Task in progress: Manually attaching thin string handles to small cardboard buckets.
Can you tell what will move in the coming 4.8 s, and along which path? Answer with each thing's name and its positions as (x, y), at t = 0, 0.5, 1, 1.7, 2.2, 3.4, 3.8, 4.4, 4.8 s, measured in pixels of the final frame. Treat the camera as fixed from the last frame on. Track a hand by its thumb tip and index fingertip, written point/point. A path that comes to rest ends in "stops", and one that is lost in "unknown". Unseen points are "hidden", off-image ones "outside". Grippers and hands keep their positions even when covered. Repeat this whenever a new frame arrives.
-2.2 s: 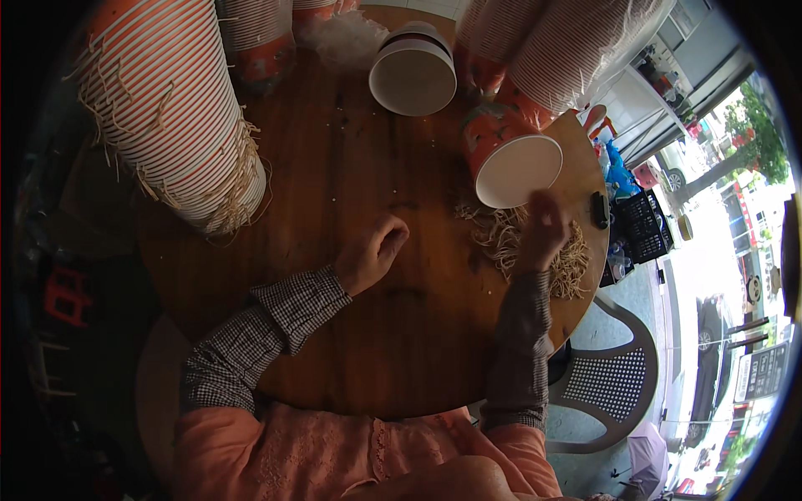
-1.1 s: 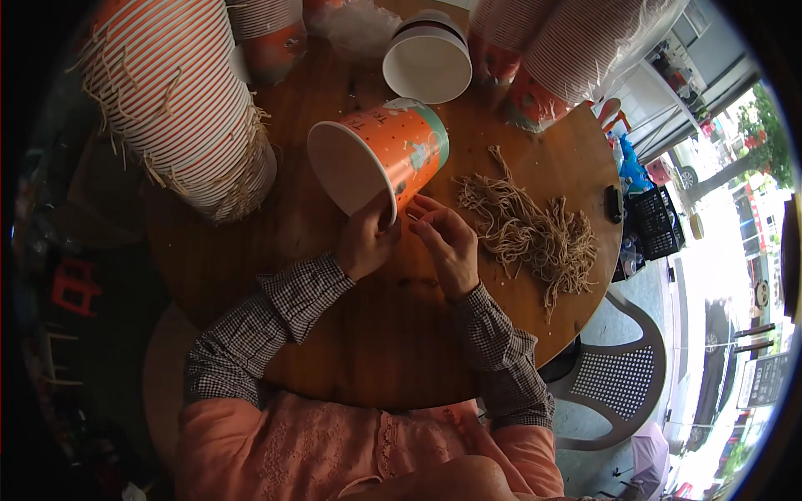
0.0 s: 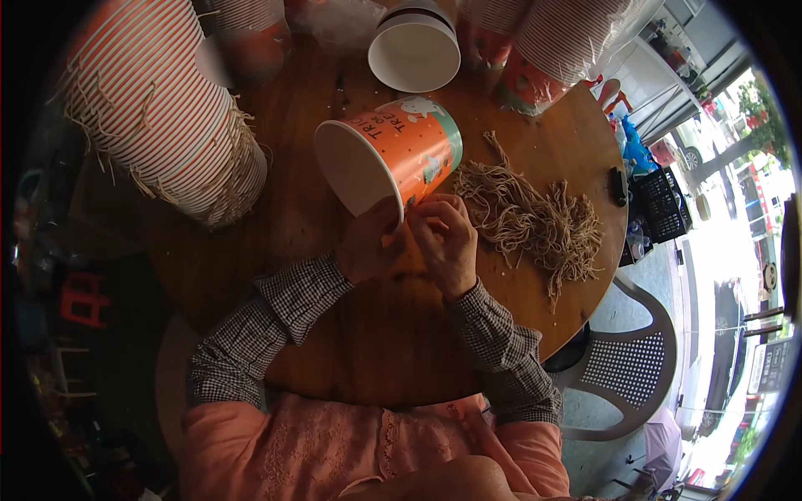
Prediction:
orange cardboard bucket: (388, 153) (390, 152) (401, 154) (385, 148) (354, 142) (390, 129) (406, 125) (416, 136) (417, 135)
single thin tan string: (410, 210) (414, 210) (414, 209) (481, 195) (461, 203) (482, 212) (500, 203) (510, 207) (492, 197)
bunch of tan strings: (535, 220) (535, 220) (535, 220) (566, 205) stops
left hand: (401, 229)/(410, 209) (399, 213)/(406, 206) (396, 210)/(400, 207) (381, 195)/(380, 195) (340, 170)/(351, 170) (407, 192)/(412, 187) (425, 189)/(427, 183) (432, 201)/(437, 203) (433, 187)/(438, 187)
right hand: (412, 217)/(417, 210) (416, 216)/(420, 209) (418, 218)/(420, 212) (555, 191)/(558, 171) (541, 190)/(545, 170) (420, 215)/(409, 199) (446, 204)/(444, 196) (453, 192)/(455, 186) (443, 198)/(445, 189)

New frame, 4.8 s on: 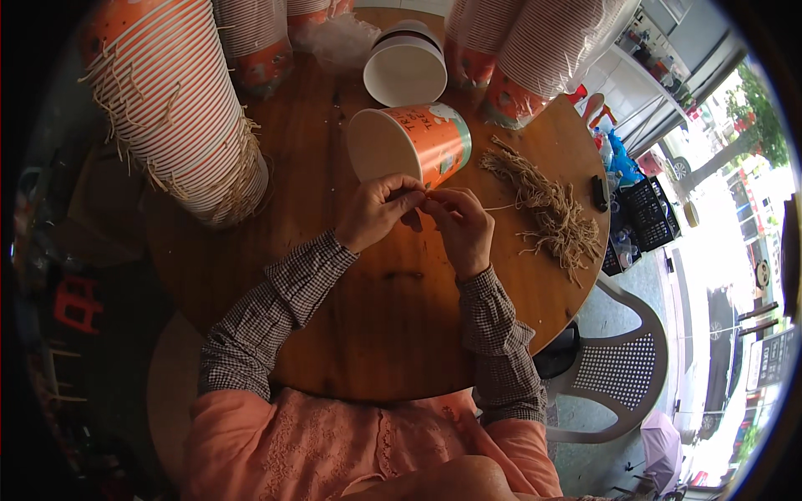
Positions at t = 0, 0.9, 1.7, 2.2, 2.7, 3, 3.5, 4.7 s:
orange cardboard bucket: (409, 145) (412, 141) (419, 139) (430, 138) (436, 141) (442, 145) (443, 149) (426, 149)
single thin tan string: (476, 200) (444, 193) (448, 200) (452, 194) (453, 196) (455, 198) (454, 235) (467, 193)
left hand: (422, 192)/(427, 193) (419, 193)/(426, 184) (428, 184)/(434, 173) (440, 194)/(445, 183) (445, 188)/(446, 176) (455, 201)/(461, 189) (460, 209)/(462, 191) (443, 189)/(441, 187)
right hand: (432, 202)/(433, 194) (447, 202)/(447, 198) (468, 192)/(465, 190) (463, 193)/(459, 191) (469, 193)/(464, 188) (465, 194)/(462, 190) (476, 198)/(471, 201) (481, 196)/(484, 191)

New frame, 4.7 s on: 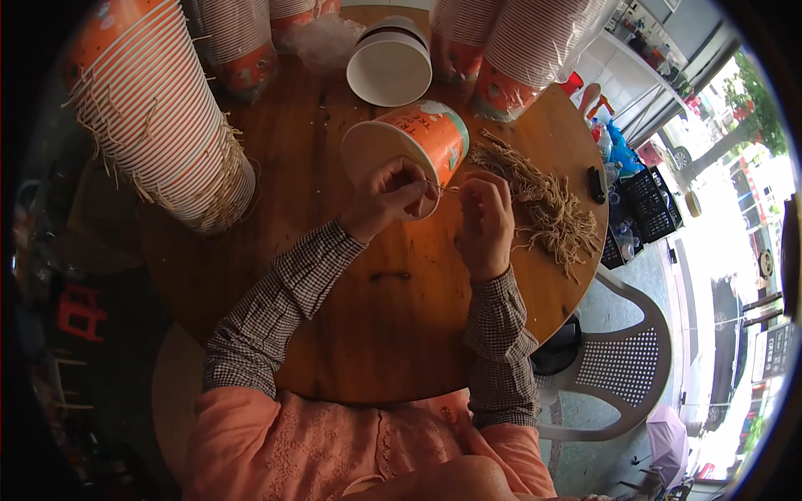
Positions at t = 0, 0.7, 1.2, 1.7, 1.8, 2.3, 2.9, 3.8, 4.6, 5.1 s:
orange cardboard bucket: (406, 145) (402, 142) (408, 145) (406, 140) (408, 140) (410, 143) (421, 148) (422, 147) (439, 157) (456, 195)
single thin tan string: (451, 189) (441, 194) (450, 203) (466, 188) (466, 187) (452, 188) (483, 199) (444, 192) (450, 201) (470, 225)
left hand: (426, 185)/(424, 184) (438, 194)/(445, 187) (446, 204)/(450, 193) (436, 186)/(438, 180) (436, 186)/(438, 180) (438, 195)/(438, 183) (430, 184)/(435, 200) (429, 188)/(429, 191) (442, 207)/(446, 195) (416, 214)/(417, 208)
right hand: (465, 192)/(468, 187) (440, 208)/(441, 202) (453, 197)/(455, 193) (448, 198)/(443, 190) (446, 199)/(444, 192) (450, 200)/(453, 195) (439, 202)/(440, 188) (465, 193)/(462, 195) (464, 200)/(462, 192) (517, 204)/(523, 189)

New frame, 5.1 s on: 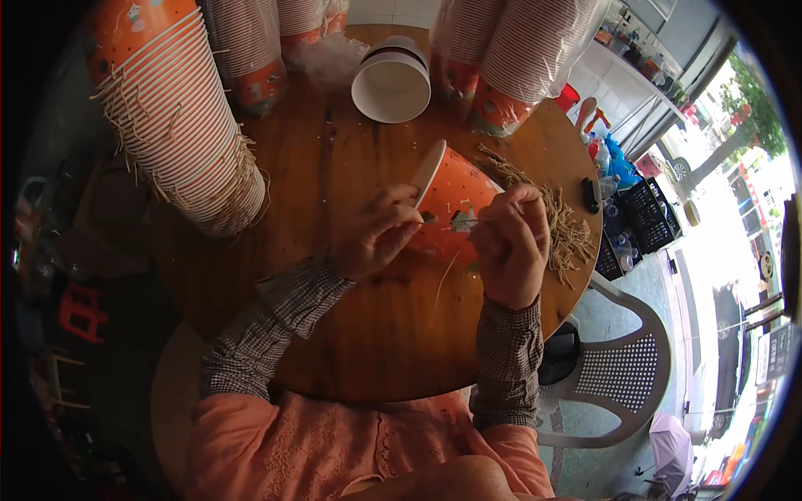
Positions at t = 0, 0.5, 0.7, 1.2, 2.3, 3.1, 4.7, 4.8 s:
orange cardboard bucket: (454, 203) (370, 248) (387, 268) (415, 310) (396, 301) (396, 301) (388, 338) (372, 344)
single thin tan string: (466, 228) (427, 300) (435, 317) (450, 322) (440, 355) (430, 368) (451, 286) (439, 302)
left hand: (417, 220)/(418, 214) (374, 281)/(386, 277) (373, 316)/(378, 315) (347, 322)/(350, 327) (419, 399)/(418, 391) (401, 394)/(390, 404) (361, 342)/(360, 334) (354, 353)/(347, 346)
right hand: (507, 208)/(513, 194) (465, 306)/(455, 302) (471, 314)/(459, 310) (493, 300)/(485, 292) (441, 395)/(439, 375) (431, 397)/(432, 391) (447, 329)/(446, 325) (417, 354)/(423, 350)

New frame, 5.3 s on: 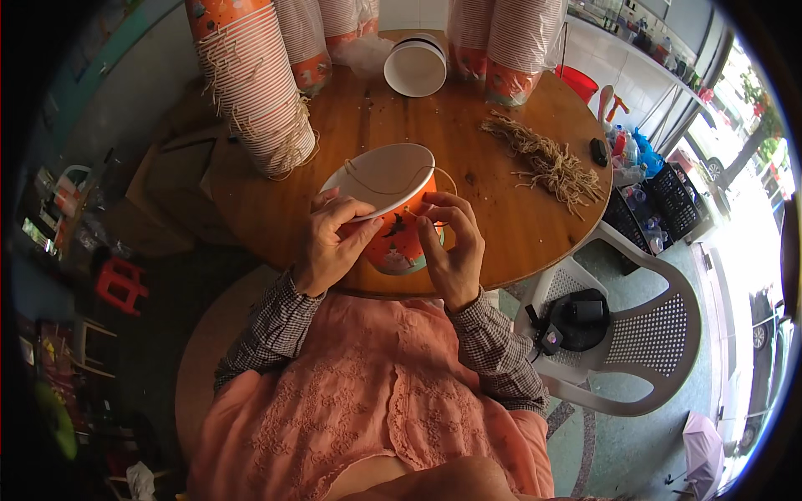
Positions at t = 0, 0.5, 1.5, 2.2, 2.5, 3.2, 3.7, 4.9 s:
single thin tan string: (434, 169) (438, 176) (441, 183) (444, 189) (446, 190) (435, 194) (450, 201) (414, 183)
left hand: (382, 220)/(373, 216) (388, 228)/(381, 222) (391, 237)/(386, 229) (396, 247)/(394, 236) (399, 250)/(398, 238) (420, 231)/(427, 223) (422, 241)/(426, 239) (392, 233)/(392, 230)
right hand: (424, 219)/(428, 217) (429, 228)/(435, 224) (433, 237)/(437, 232) (431, 238)/(436, 234) (433, 240)/(438, 240) (430, 239)/(432, 239) (464, 213)/(467, 208) (418, 210)/(420, 214)

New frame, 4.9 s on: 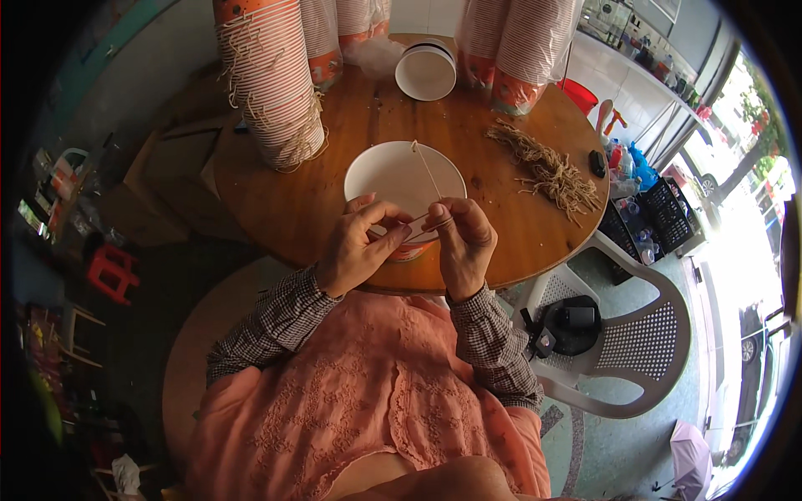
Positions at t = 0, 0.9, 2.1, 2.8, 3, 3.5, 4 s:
single thin tan string: (431, 180) (427, 187) (413, 186) (417, 189) stops
left hand: (408, 227)/(407, 224) (397, 229)/(394, 238) (411, 233)/(416, 219) (398, 220)/(404, 215) (397, 222)/(401, 217) (393, 221)/(396, 212) (404, 235)/(408, 227)
right hand: (434, 206)/(435, 210) (465, 211)/(463, 202) (421, 227)/(419, 217) (418, 230)/(421, 213) (418, 231)/(421, 217) (418, 239)/(419, 228) (425, 235)/(425, 226)

